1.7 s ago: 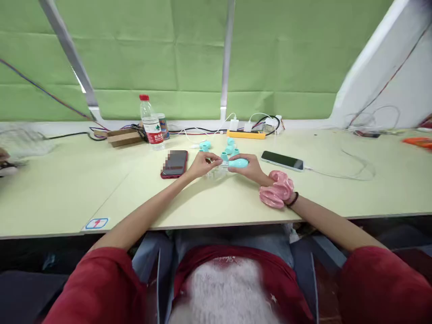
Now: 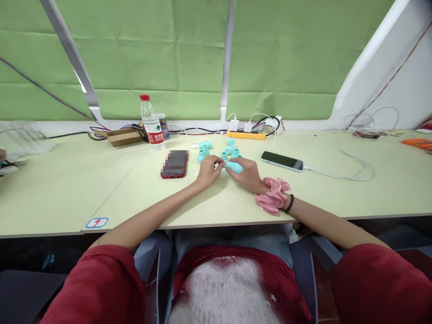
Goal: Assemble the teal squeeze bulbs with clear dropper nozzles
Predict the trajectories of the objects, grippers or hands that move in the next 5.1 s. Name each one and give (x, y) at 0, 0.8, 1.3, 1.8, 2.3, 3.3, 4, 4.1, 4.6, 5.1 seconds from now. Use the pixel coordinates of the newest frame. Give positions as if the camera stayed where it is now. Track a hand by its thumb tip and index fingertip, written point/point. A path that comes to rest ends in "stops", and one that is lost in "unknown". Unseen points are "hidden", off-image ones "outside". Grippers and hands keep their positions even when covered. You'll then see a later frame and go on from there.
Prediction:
teal squeeze bulb: (234, 167) (233, 171) (233, 168) (235, 168) (234, 168) (241, 160) (236, 166) (235, 168) (233, 172) (242, 161)
left hand: (224, 163)/(224, 164) (219, 167)/(220, 171) (220, 165)/(220, 168) (221, 166)/(223, 167) (220, 166)/(223, 169) (212, 164)/(216, 164) (225, 160)/(223, 169) (227, 163)/(222, 171) (227, 161)/(224, 179) (225, 164)/(217, 167)
right hand: (229, 168)/(229, 162) (228, 171)/(227, 166) (228, 170)/(227, 164) (229, 169)/(228, 163) (229, 169)/(228, 163) (232, 162)/(235, 157) (226, 170)/(228, 164) (225, 172)/(226, 166) (227, 174)/(229, 180) (236, 155)/(235, 163)

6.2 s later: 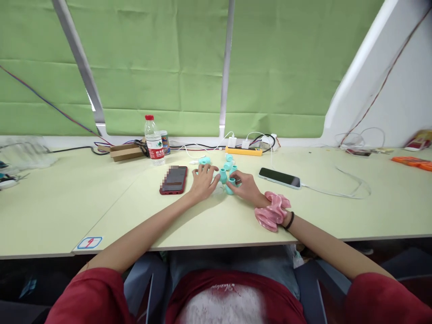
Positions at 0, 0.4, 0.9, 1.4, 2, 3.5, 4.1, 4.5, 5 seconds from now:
teal squeeze bulb: (205, 160) (205, 160) (205, 160) (204, 145) (237, 183) (234, 183) (233, 184) stops
clear dropper nozzle: (194, 161) (194, 157) (194, 153) (194, 149) (221, 182) stops
left hand: (219, 176)/(218, 172) (196, 165)/(199, 162) (197, 164)/(197, 161) (198, 152)/(196, 151) (222, 186)/(225, 179) (218, 182)/(221, 179) (220, 180)/(220, 180) (218, 180)/(217, 183) (217, 181)/(216, 185)

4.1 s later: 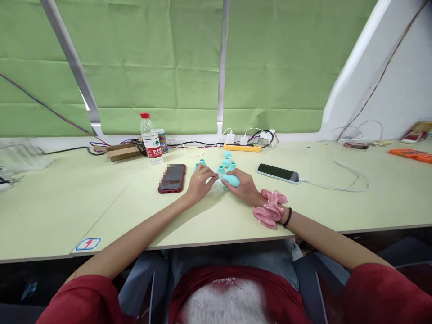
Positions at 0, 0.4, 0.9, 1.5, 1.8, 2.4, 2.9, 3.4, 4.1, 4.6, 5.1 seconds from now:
left hand: (219, 177)/(219, 177) (217, 177)/(216, 180) (216, 178)/(215, 181) (221, 180)/(222, 176) (221, 180)/(220, 180) (221, 178)/(221, 176) (221, 179)/(220, 180) (219, 176)/(220, 177) (217, 176)/(216, 180) (208, 179)/(208, 182) (218, 183)/(221, 175)

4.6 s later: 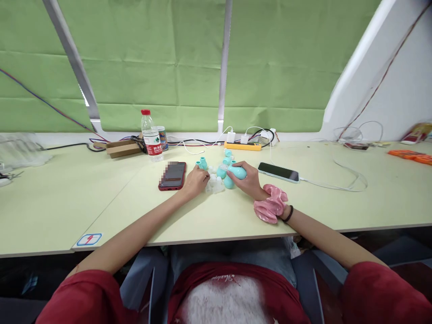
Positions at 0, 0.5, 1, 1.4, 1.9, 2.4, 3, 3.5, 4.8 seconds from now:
teal squeeze bulb: (238, 172) (233, 179) (228, 189) (227, 189) (229, 189) (254, 158) (247, 168) (243, 170) (243, 170)
clear dropper nozzle: (223, 167) (218, 177) hidden hidden hidden hidden hidden hidden hidden
left hand: (208, 177)/(209, 180) (218, 181)/(222, 173) (213, 188)/(214, 186) (214, 184)/(214, 185) (217, 189)/(218, 190) (218, 179)/(214, 176) (218, 184)/(220, 175) (222, 188)/(219, 174) (224, 192)/(225, 181)
right hand: (229, 173)/(233, 167) (224, 183)/(227, 175) (220, 193)/(220, 185) (218, 194)/(218, 189) (221, 195)/(222, 194) (252, 150)/(251, 154) (245, 162)/(247, 162) (235, 170)/(239, 157) unknown

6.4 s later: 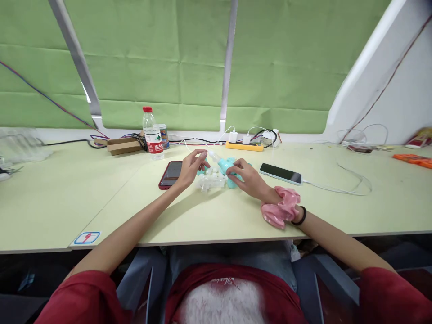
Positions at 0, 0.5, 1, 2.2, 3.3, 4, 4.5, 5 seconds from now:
teal squeeze bulb: (226, 167) (230, 170) (232, 181) (229, 184) (231, 183) (230, 185) (230, 184) (232, 180)
clear dropper nozzle: (214, 157) (213, 165) (220, 174) stops
left hand: (206, 153)/(208, 152) (210, 159)/(212, 166) (218, 169)/(218, 174) (219, 176)/(220, 180) (222, 174)/(223, 177) (221, 177)/(221, 178) stops
right hand: (231, 173)/(226, 172) (228, 181)/(233, 165) (227, 182)/(225, 173) (227, 175)/(225, 172) (227, 177)/(227, 171) (227, 179)/(225, 176) (226, 180)/(225, 175) (227, 177)/(227, 172)

